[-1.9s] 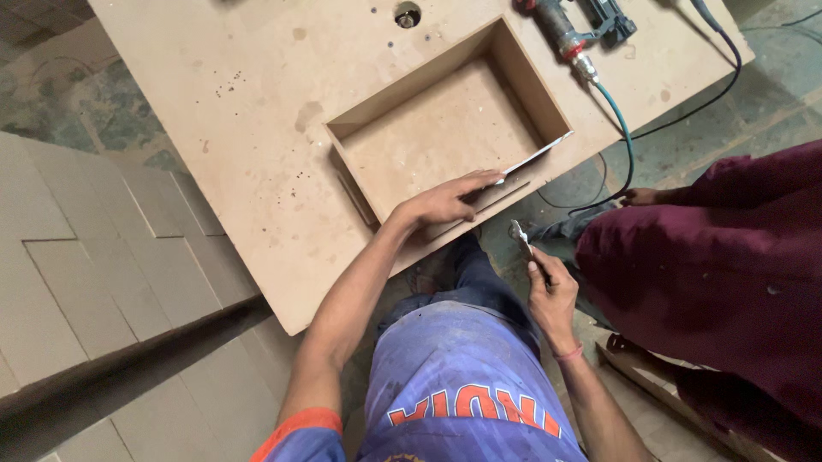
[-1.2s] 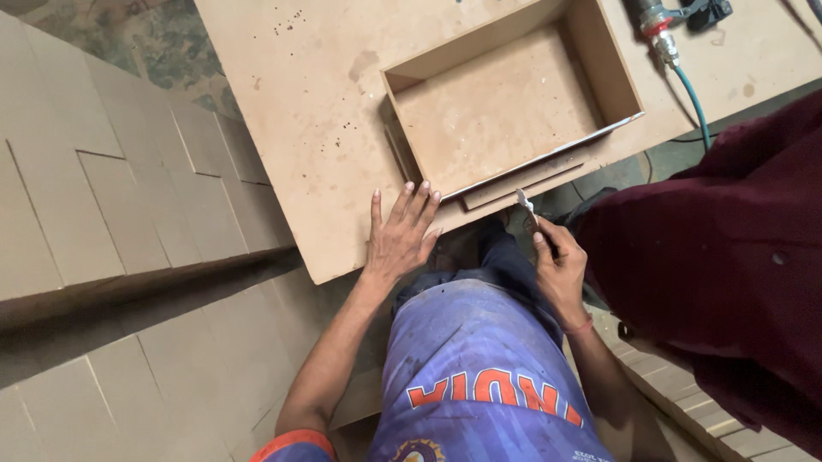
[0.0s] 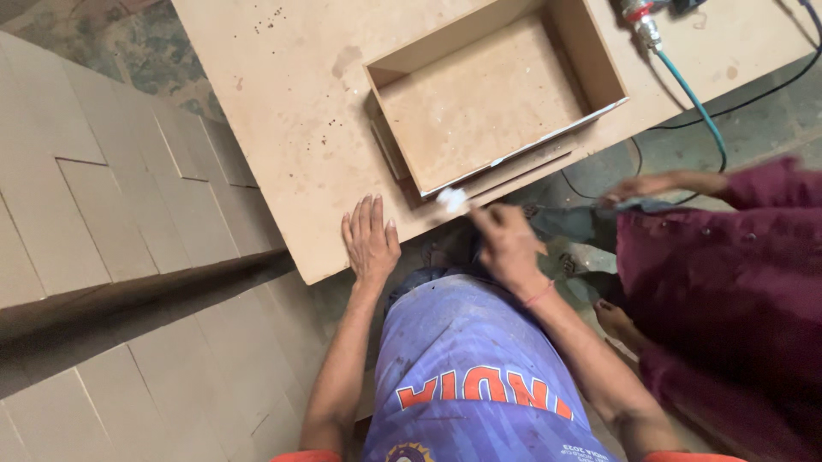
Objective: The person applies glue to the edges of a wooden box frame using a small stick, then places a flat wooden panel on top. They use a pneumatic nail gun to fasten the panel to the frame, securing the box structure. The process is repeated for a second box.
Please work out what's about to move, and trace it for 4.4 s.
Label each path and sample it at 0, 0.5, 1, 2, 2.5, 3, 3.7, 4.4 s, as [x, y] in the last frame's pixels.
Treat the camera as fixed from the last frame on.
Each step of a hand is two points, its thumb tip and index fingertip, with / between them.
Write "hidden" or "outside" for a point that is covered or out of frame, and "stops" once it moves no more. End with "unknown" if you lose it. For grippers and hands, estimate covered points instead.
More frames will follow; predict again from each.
small wooden glue stick: [478, 214] [514, 198] outside outside outside outside [654, 8] [660, 37]
left hand: [391, 224]/[377, 197] [391, 222]/[375, 196] [404, 197]/[381, 181] [399, 199]/[381, 188] [399, 198]/[380, 188] [397, 195]/[379, 183] [407, 197]/[390, 183] [405, 192]/[389, 180]
right hand: [498, 234]/[477, 201] [510, 234]/[496, 196] outside outside outside outside [653, 22]/[631, 1] [661, 44]/[630, 33]

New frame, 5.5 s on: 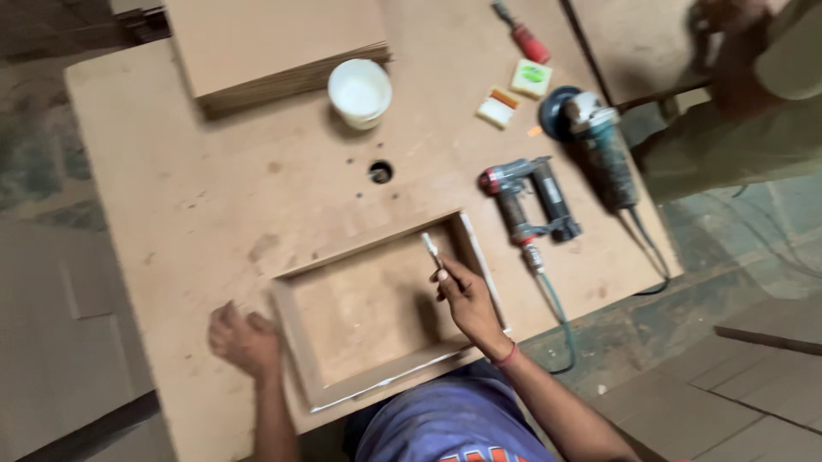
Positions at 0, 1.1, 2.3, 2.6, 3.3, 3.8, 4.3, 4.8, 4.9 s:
small wooden glue stick: [442, 267] [369, 296] [436, 263] [416, 271] [382, 274] [383, 106] [380, 118] [339, 279] [322, 298]
left hand: [252, 316]/[232, 305] [252, 324]/[229, 315] [251, 326]/[226, 317] [253, 326]/[230, 316] [250, 324]/[227, 316] [255, 327]/[236, 320] [256, 325]/[234, 319] [250, 342]/[227, 334] [256, 353]/[233, 345]
right hand: [440, 275]/[433, 260] [368, 296]/[362, 284] [429, 261]/[435, 240] [410, 269]/[407, 250] [376, 287]/[358, 255] [361, 110]/[362, 109] [355, 118]/[355, 119] [331, 290]/[319, 287] [313, 309]/[290, 303]

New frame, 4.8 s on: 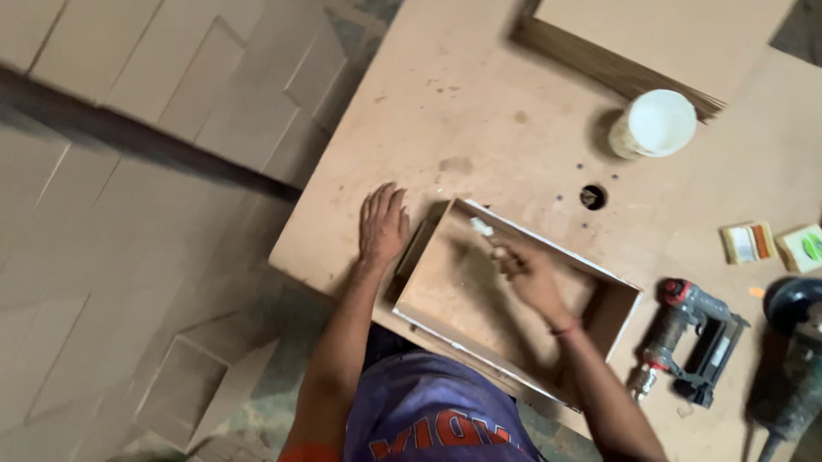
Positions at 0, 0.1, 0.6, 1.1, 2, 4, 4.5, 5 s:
small wooden glue stick: [506, 250] [483, 249] [468, 268] [473, 266] [449, 285] [755, 163] stops
flat wooden panel: [668, 32] [668, 32] [668, 32] [668, 32] [668, 32] outside [736, 28] outside
left hand: [404, 212]/[399, 191] [400, 223]/[395, 201] [392, 235]/[388, 213] stops
right hand: [497, 252]/[491, 239] [473, 248]/[467, 227] [480, 280]/[452, 257] [480, 273]/[455, 250] [459, 297]/[423, 278] [692, 60]/[728, 36] [716, 43]/[738, 18] [676, 358]/[719, 316]

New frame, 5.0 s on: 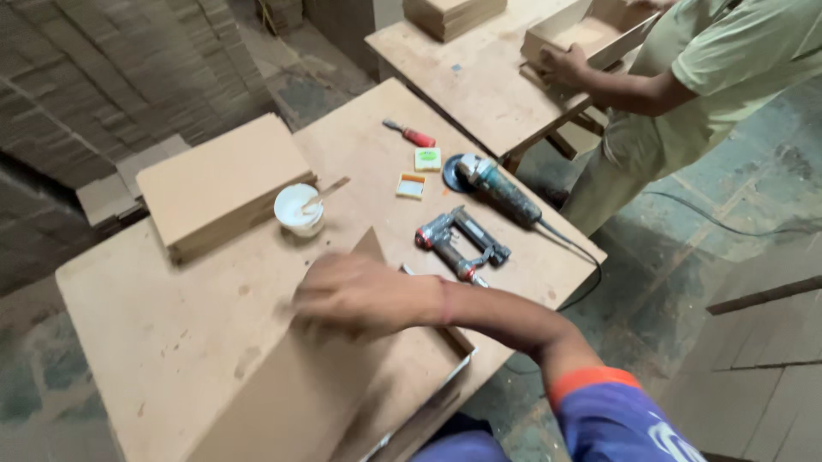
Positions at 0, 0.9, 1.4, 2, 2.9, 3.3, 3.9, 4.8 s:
flat wooden panel: [302, 379] [331, 341] [364, 363] [367, 362] [368, 368] [370, 372] [368, 373] [382, 353]
right hand: [336, 330]/[297, 307] [439, 312]/[438, 263] [446, 330]/[447, 289] [448, 329]/[447, 289] [490, 348]/[481, 335] [490, 347]/[480, 335] [490, 347]/[483, 337] [505, 298]/[500, 282]

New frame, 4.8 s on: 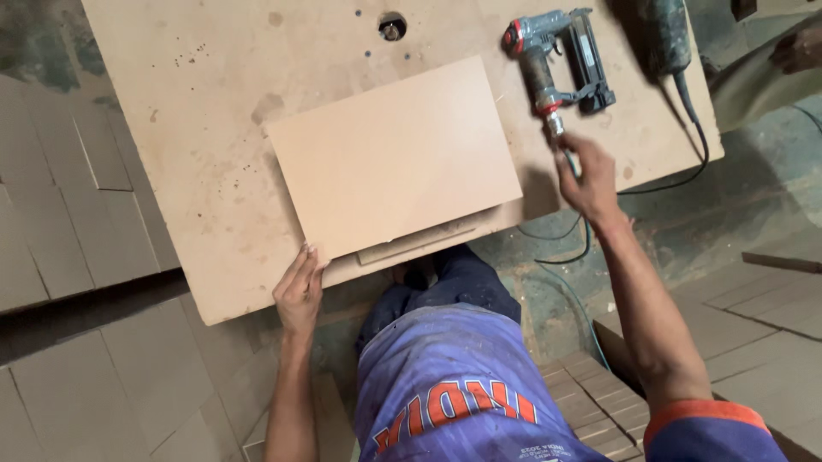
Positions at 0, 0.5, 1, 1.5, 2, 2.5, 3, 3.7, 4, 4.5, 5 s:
flat wooden panel: [394, 159] [395, 165] [395, 164] [389, 170] [392, 171] [388, 166] [384, 164] [373, 167] [371, 166] [367, 169] [361, 168]
grey and red pneumatic nail gun: [556, 59] [572, 61] [565, 240] [536, 237] [527, 238] [478, 247] [470, 248] [411, 258] [408, 258] [372, 265] [363, 267]
right hand: [557, 156]/[562, 134] [554, 89]/[589, 40] [569, 241]/[575, 257] [537, 237]/[548, 256] [531, 244]/[544, 264] [483, 254]/[499, 272] [474, 254]/[490, 272] [422, 265]/[440, 280] [418, 263]/[436, 279] [388, 273]/[407, 288] [376, 276]/[398, 291]

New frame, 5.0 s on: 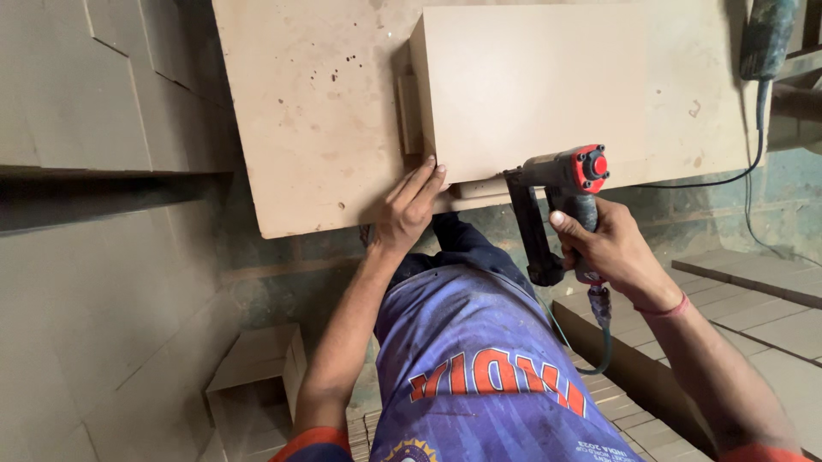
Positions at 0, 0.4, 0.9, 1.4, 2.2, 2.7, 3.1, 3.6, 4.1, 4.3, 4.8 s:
flat wooden panel: [537, 90] [538, 88] [538, 82] [542, 83] [524, 87] [497, 104] stops
grey and red pneumatic nail gun: [560, 203] [520, 204] [514, 198] [527, 197] [724, 138] [733, 113] [713, 115] [721, 16] [692, 6] [692, 7] [708, 21]
left hand: [431, 178]/[441, 164] [439, 184]/[442, 166] [420, 201]/[446, 164] [422, 202]/[447, 164] [450, 188]/[431, 166] [604, 114]/[585, 67] [594, 72]/[581, 23] [615, 70]/[598, 30] [613, 65]/[602, 29] [614, 63]/[603, 30] [626, 86]/[599, 41]
right hand: [552, 215]/[566, 236] [518, 218]/[532, 234] [509, 212]/[527, 228] [525, 211]/[538, 227] [715, 161]/[723, 169] [731, 137]/[737, 136] [717, 133]/[719, 131] [721, 44]/[733, 38] [710, 26]/[715, 11] [710, 26]/[719, 9] [725, 40]/[725, 25]

